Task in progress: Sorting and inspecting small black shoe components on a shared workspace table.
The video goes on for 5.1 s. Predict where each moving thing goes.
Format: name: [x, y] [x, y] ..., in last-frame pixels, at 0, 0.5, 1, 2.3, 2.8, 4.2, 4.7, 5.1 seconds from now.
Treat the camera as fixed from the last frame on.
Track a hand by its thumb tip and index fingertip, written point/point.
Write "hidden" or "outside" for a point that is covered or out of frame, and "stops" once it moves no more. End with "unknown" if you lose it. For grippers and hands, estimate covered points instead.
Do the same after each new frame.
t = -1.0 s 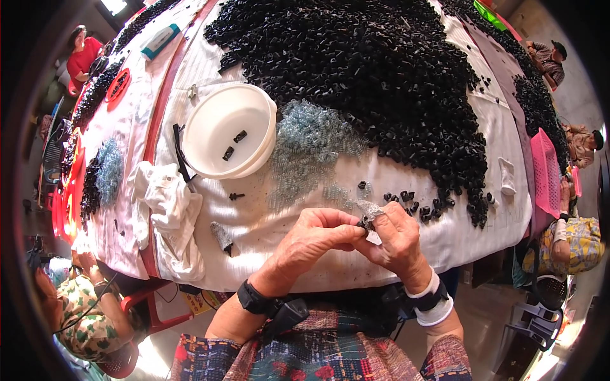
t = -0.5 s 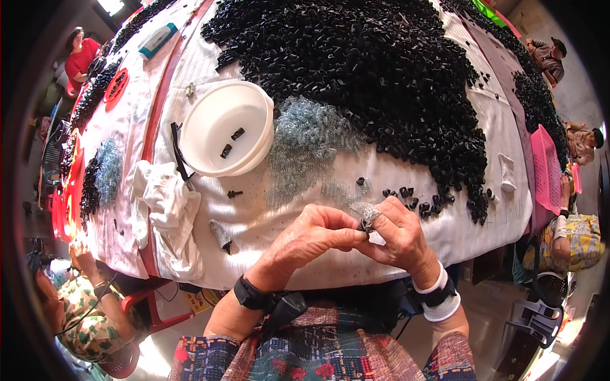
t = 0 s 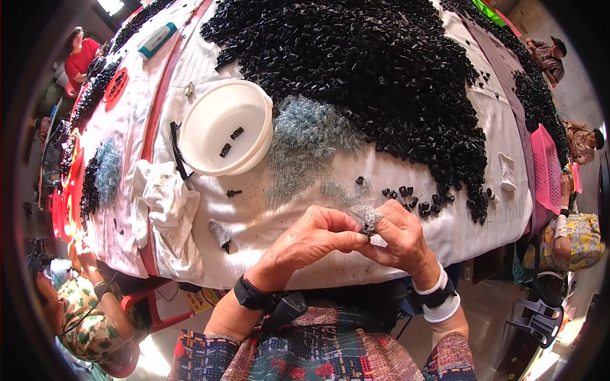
gray cloth-wrapped pointed tool: [367, 216] [370, 216] [371, 218] [376, 199] [377, 199] [362, 199] stops
small black plastic component: [366, 232] [368, 231] [369, 231] [361, 214] [360, 217] [357, 220] [356, 226] [361, 223]
left hand: [362, 239]/[361, 239] [363, 239]/[363, 240] [367, 238]/[369, 240] [359, 222]/[360, 214] [358, 223]/[357, 215] [349, 207]/[355, 210] [352, 216]/[358, 222] [354, 214]/[358, 222]
right hand: [358, 242]/[363, 218] [358, 242]/[365, 219] [359, 242]/[364, 219] [366, 213]/[365, 202] [366, 215]/[365, 201] [350, 226]/[355, 197] [347, 230]/[356, 206] [349, 229]/[360, 210]

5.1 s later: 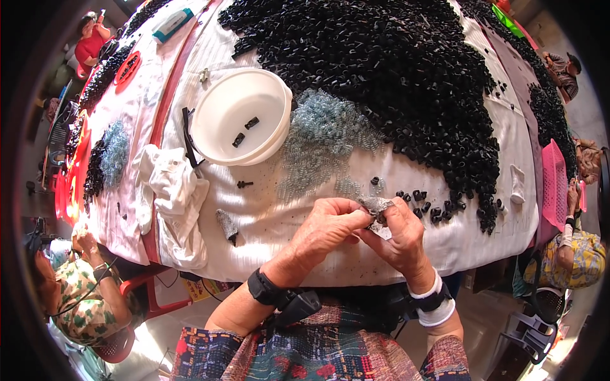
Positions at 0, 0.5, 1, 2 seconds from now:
left hand: [367, 215]/[369, 223] [370, 220]/[371, 223] [367, 220]/[370, 225] [346, 194]/[367, 214]

